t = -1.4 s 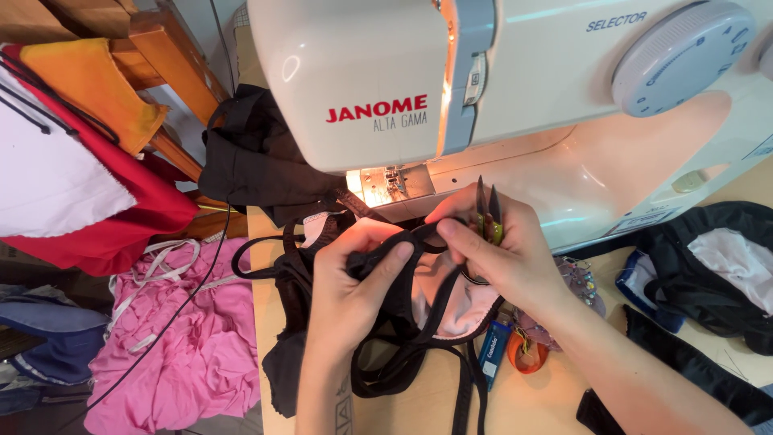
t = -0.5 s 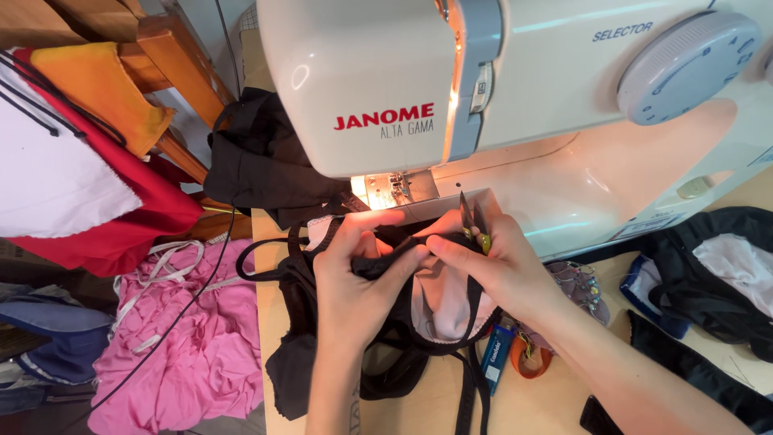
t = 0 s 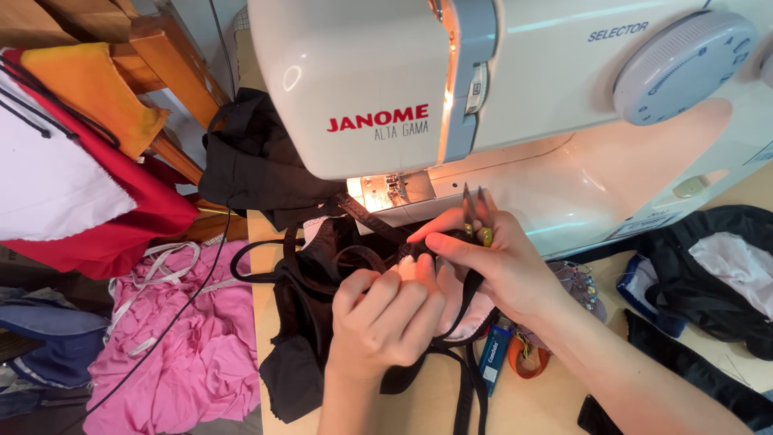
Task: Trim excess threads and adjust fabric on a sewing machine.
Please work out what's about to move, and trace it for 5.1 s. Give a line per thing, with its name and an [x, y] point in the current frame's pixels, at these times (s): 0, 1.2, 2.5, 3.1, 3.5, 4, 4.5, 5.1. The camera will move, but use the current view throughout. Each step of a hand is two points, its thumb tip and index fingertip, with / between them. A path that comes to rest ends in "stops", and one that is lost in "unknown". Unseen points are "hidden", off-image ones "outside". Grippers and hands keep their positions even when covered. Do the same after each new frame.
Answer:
black bikini top with pale lining: [368, 296] [392, 306] [397, 305] [383, 301] [385, 305] [383, 300] stops
yellow-handled thread snips: [476, 221] [440, 252] [478, 245] [444, 253] [456, 239] [477, 224] [472, 231] [454, 227]
left hand: [422, 260]/[413, 317] [409, 221]/[383, 196] [394, 226]/[376, 252] [376, 202]/[355, 219] [401, 237]/[386, 210] [393, 211]/[381, 215] [386, 207]/[388, 214] [396, 222]/[396, 214]
right hand: [432, 237]/[417, 243] [453, 231]/[418, 210] [453, 221]/[449, 228] [463, 253]/[412, 210] [440, 230]/[411, 208] [439, 221]/[425, 215] [448, 210]/[429, 199] [458, 218]/[432, 191]

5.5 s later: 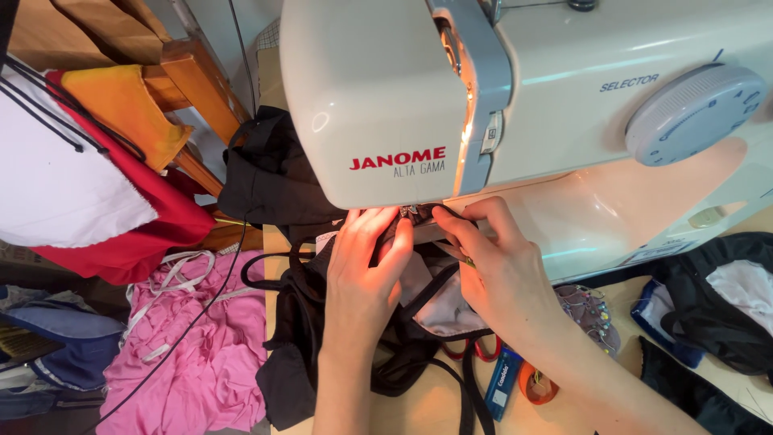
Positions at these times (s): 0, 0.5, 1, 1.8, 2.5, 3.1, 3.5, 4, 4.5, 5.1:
yellow-handled thread snips: [460, 255] [511, 225] [503, 221] [491, 215] hidden hidden hidden hidden [482, 214] [477, 216]
left hand: [383, 232]/[407, 223] [380, 240]/[404, 223] [370, 247]/[402, 232] [382, 248]/[398, 237] [379, 253]/[394, 248] [409, 225]/[399, 221] [406, 223]/[405, 227] [397, 232]/[404, 237] [411, 227]/[399, 225] [392, 227]/[397, 226]
right hand: [475, 251]/[440, 211] [481, 221]/[457, 213] [494, 127]/[471, 156] [444, 222]/[456, 218] [453, 210]/[457, 193] [486, 185]/[487, 214] [493, 165]/[499, 193] [495, 190]/[502, 200] [428, 236]/[425, 224] [438, 230]/[454, 239]

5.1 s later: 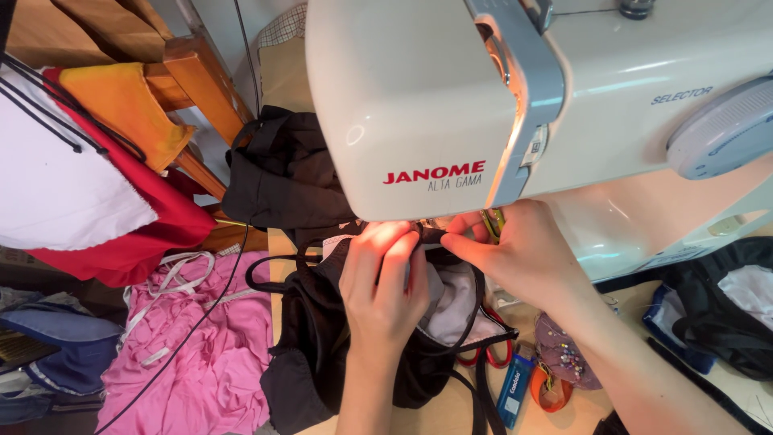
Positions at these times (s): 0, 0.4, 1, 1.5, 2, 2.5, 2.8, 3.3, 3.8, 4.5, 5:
black bikini top with pale lining: [399, 326] [402, 326] [407, 323] [403, 325] [402, 325] [405, 324] [406, 323] [405, 324] [408, 326] [417, 332] [418, 328]
yellow-handled thread snips: [492, 224] [489, 221] [482, 218] [497, 227] [512, 237] [531, 255] [739, 272] outside outside [759, 212] [731, 224]
light blue stitch selector dial: [729, 128] [729, 128] [729, 128] [729, 128] [729, 128] [729, 128] [729, 128] [715, 135] [718, 135] [714, 137] [692, 140]
left hand: [406, 237]/[412, 236] [419, 233]/[424, 240] [421, 236]/[429, 235] [409, 237]/[420, 232] [407, 243]/[422, 233] [408, 243]/[407, 237] stops
right hand: [450, 238]/[468, 248] [452, 230]/[458, 236] [451, 203]/[459, 217] [497, 160]/[506, 201] [493, 163]/[498, 190] [530, 258]/[526, 257] [639, 191]/[648, 214] [658, 162]/[759, 112] [650, 169]/outside [626, 149]/outside [616, 171]/[771, 112]

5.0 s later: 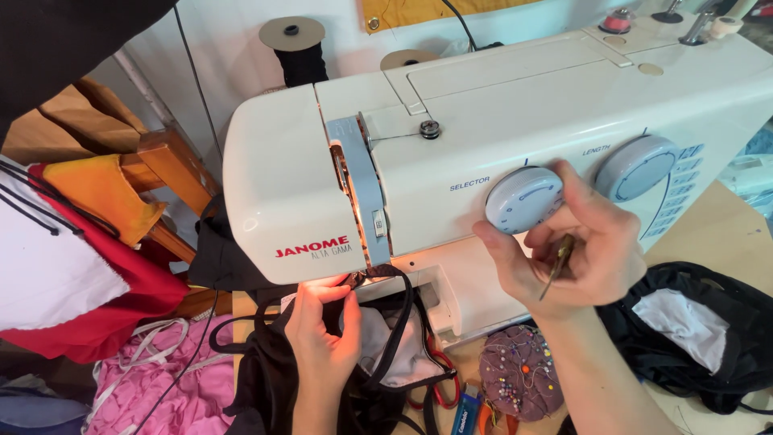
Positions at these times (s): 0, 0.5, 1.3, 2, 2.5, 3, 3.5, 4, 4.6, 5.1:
black bikini top with pale lining: [360, 372] [358, 372] [359, 373] [359, 374] [358, 374] [356, 374] [345, 379] stops
yellow-handled thread snips: [559, 261] [566, 252] [561, 258] [562, 264] [567, 267] [574, 274] [585, 324] [596, 319] stops
right hand: [478, 226]/[570, 178] [474, 213]/[569, 208] [478, 222]/[567, 194] [479, 224]/[564, 227] [485, 227]/[568, 172] [511, 243]/[580, 178] [571, 272]/[594, 266] [568, 258]/[588, 278] [571, 262]/[580, 297] [568, 262]/[576, 299]

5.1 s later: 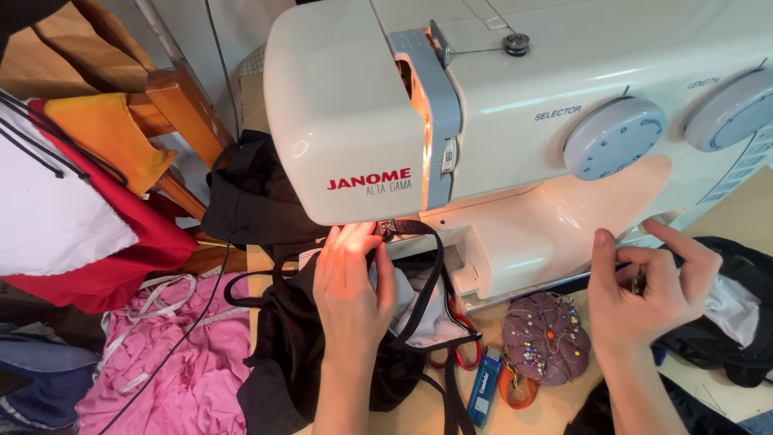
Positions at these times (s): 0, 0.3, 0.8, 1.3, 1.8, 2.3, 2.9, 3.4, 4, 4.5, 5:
yellow-handled thread snips: [638, 279] [637, 282] [637, 283] [478, 302] [430, 278] [422, 281] [423, 280] [428, 282] [644, 283] [650, 287] [643, 280]
right hand: [613, 223]/[617, 262] [612, 224]/[618, 262] [610, 225]/[618, 264] [475, 272]/[444, 247] [463, 273]/[427, 216] [453, 279]/[422, 217] [450, 280]/[423, 217] [450, 283]/[425, 220] [683, 264]/[611, 267] [698, 262]/[621, 282] [672, 237]/[616, 281]

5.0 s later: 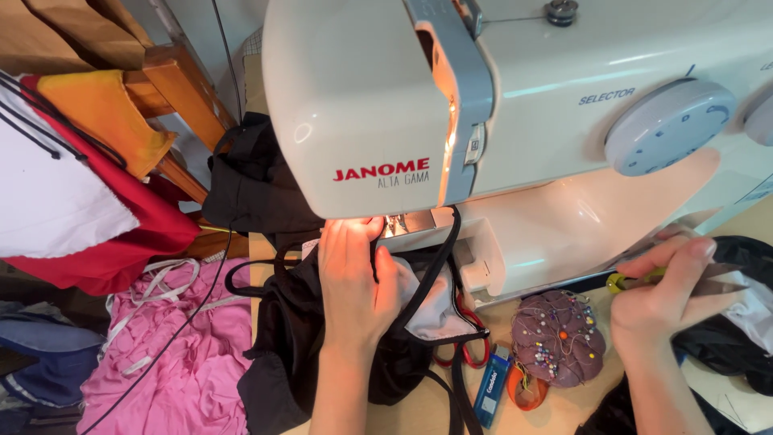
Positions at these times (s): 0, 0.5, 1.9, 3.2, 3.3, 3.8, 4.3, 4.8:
left hand: [378, 249]/[380, 232] [376, 248]/[380, 238] [373, 254]/[376, 259] [369, 259]/[381, 251] [368, 260]/[380, 250] [368, 263]/[380, 255] stops
right hand: [706, 238]/[639, 281] [701, 233]/[640, 282] [694, 232]/[645, 284] [684, 234]/[655, 291] [684, 233]/[643, 287] [684, 232]/[637, 288] [686, 234]/[670, 284] [703, 244]/[647, 282]

